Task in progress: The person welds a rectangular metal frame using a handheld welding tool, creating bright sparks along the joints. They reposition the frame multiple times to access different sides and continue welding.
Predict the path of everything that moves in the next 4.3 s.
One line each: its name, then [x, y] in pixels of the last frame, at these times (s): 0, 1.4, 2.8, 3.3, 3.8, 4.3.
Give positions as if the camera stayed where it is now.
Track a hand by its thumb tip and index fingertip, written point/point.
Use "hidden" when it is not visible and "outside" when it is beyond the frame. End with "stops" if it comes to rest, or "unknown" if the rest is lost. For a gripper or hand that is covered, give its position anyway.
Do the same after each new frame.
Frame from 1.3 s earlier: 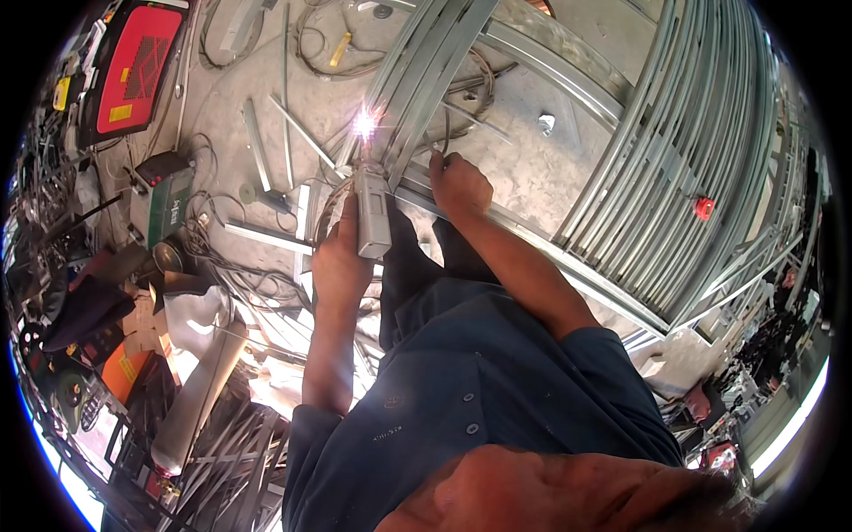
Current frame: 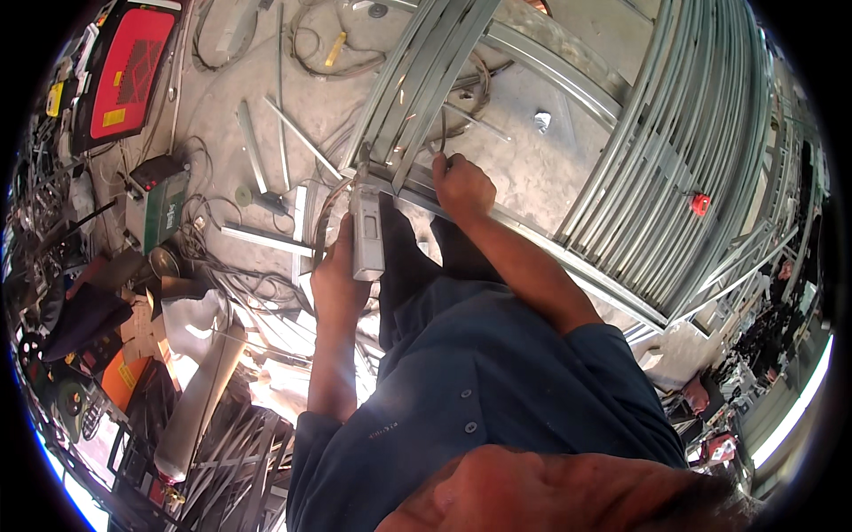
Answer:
silver handheld laser welding gun: [367, 229] [361, 224] [294, 278] [319, 300] [331, 244] [357, 243]
left hand: [369, 258]/[346, 215] [367, 242]/[343, 208] [322, 296]/[320, 288] [353, 317]/[337, 291] [366, 292]/[344, 247] [323, 282]/[356, 241]
right hand: [441, 157]/[452, 172] [438, 158]/[450, 173] [437, 158]/[447, 173] [393, 298]/[392, 260] [330, 346]/[324, 323] [258, 310]/[248, 284]

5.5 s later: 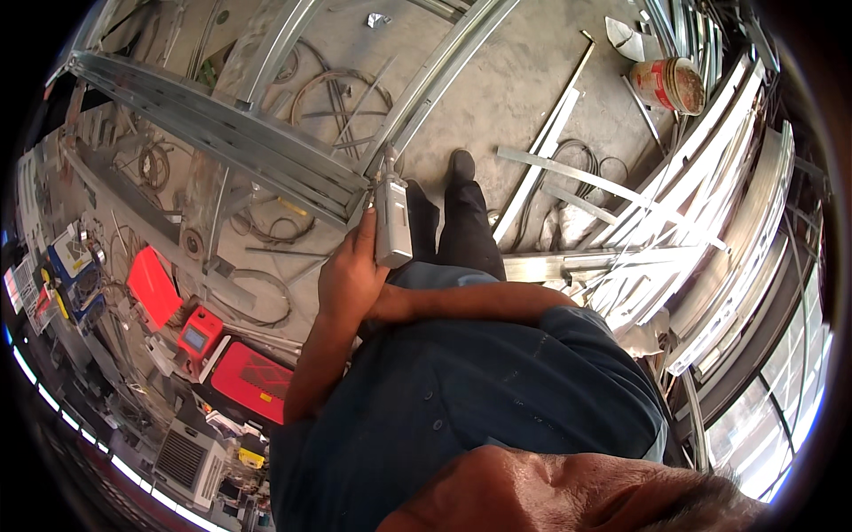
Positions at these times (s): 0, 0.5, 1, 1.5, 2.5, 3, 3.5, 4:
silver handheld laser welding gun: [391, 218] [390, 213] [391, 210] [390, 212] [390, 223] [410, 191] [464, 109] [472, 80]
left hand: [382, 260]/[367, 207] [386, 249]/[366, 204] [380, 256]/[366, 198] [382, 253]/[365, 199] [385, 264]/[365, 211] [395, 230]/[386, 170] [448, 144]/[447, 85] [470, 107]/[461, 57]
right hand: [350, 320]/[340, 310] [346, 317]/[336, 305] [348, 320]/[335, 303] [347, 324]/[336, 308] [348, 335]/[336, 313] [348, 299]/[338, 270] [377, 213]/[368, 175] [395, 178]/[382, 151]

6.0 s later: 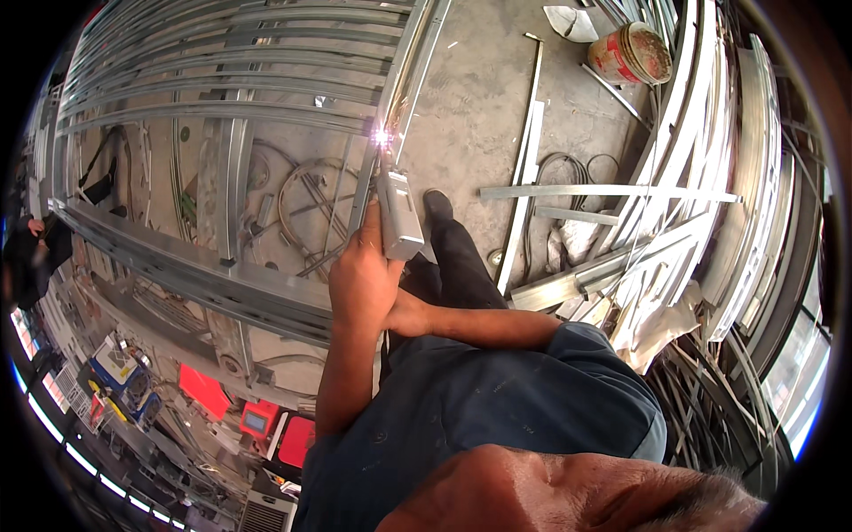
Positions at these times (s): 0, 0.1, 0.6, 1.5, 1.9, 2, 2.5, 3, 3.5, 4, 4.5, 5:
silver handheld laser welding gun: [398, 210] [398, 211] [394, 215] [388, 241] [303, 224] [297, 208] [330, 162] [329, 154] [336, 148] [340, 150] [340, 152] [332, 158]
left hand: [402, 244]/[373, 203] [402, 244]/[372, 204] [399, 246]/[371, 207] [394, 274]/[368, 232] [307, 253]/[312, 235] [295, 238]/[303, 218] [325, 187]/[335, 179] [323, 175]/[336, 159] [333, 170]/[344, 167] [343, 172]/[348, 172] [342, 175]/[349, 168] [335, 178]/[344, 169]
right hand: [363, 328]/[348, 302] [363, 329]/[348, 304] [363, 332]/[349, 307] [371, 357]/[360, 334] [322, 346]/[335, 326] [314, 336]/[328, 319] [303, 291]/[318, 285] [301, 281]/[312, 272] [305, 276]/[317, 271] [310, 280]/[319, 275] [311, 284]/[319, 280] [308, 286]/[316, 283]

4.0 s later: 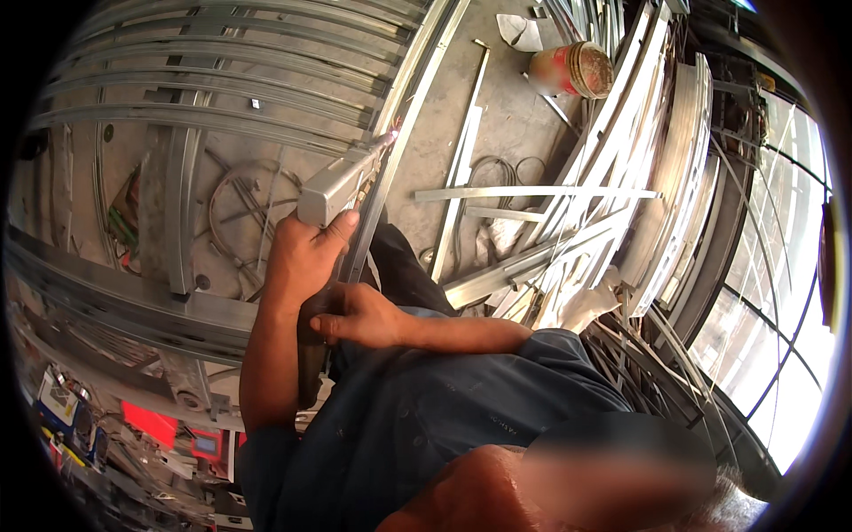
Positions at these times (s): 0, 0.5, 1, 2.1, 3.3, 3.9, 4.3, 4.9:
silver handheld laser welding gun: [338, 184] [338, 186] [328, 192] [328, 200] [306, 185] [313, 178] [322, 179] [320, 182]
left hand: [353, 214]/[349, 209] [354, 218]/[350, 204] [346, 221]/[347, 207] [345, 234]/[343, 222] [306, 213]/[318, 217] [322, 203]/[328, 201] [338, 202]/[339, 197] [340, 208]/[336, 196]
right hand: [313, 324]/[312, 313] [316, 328]/[314, 319] [313, 330]/[311, 323] [314, 341]/[317, 333] [290, 354]/[283, 333] [293, 342]/[281, 331] [304, 343]/[287, 332] [306, 346]/[287, 332]

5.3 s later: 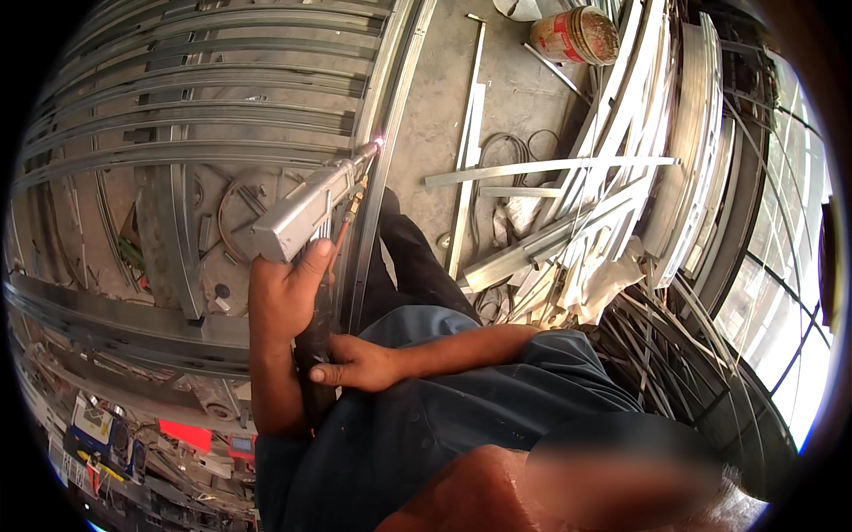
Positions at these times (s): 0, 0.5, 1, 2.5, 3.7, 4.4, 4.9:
silver handheld laser welding gun: [304, 211] [304, 214] [304, 216] [270, 246] [353, 9] [362, 10] [363, 12]
left hand: [324, 240]/[322, 223] [326, 243]/[322, 223] [323, 248]/[322, 229] [290, 292]/[275, 249] [372, 13]/[368, 20] [388, 10]/[381, 16] [391, 9]/[384, 11]
right hand: [313, 375]/[296, 360] [314, 376]/[298, 360] [314, 379]/[296, 361] [341, 412]/[324, 381] [337, 163]/[314, 178] [344, 161]/[317, 174] [350, 164]/[320, 179]

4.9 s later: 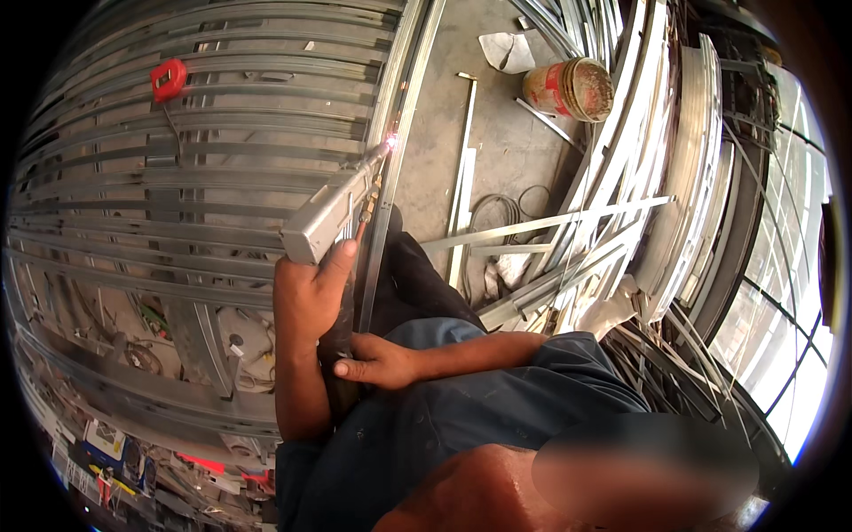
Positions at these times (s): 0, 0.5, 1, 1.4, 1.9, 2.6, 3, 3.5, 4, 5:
silver handheld laser welding gun: [329, 213] [327, 216] [325, 218] [325, 219] [325, 221] [322, 267] [396, 259] [410, 219] [416, 207] [410, 209]
left hand: [349, 243]/[345, 225] [349, 248]/[342, 226] [347, 247]/[342, 230] [346, 251]/[339, 230] [345, 254]/[338, 236] [354, 318]/[341, 276] [408, 300]/[373, 245] [431, 258]/[400, 199] [441, 245]/[407, 184] [438, 242]/[400, 190]
right hand: [338, 369]/[319, 351] [337, 372]/[319, 354] [335, 374]/[317, 356] [335, 376]/[318, 358] [338, 379]/[320, 360] [345, 412]/[336, 395] [373, 398]/[351, 380] [398, 368]/[371, 355] [406, 363]/[376, 349] [405, 365]/[373, 351]

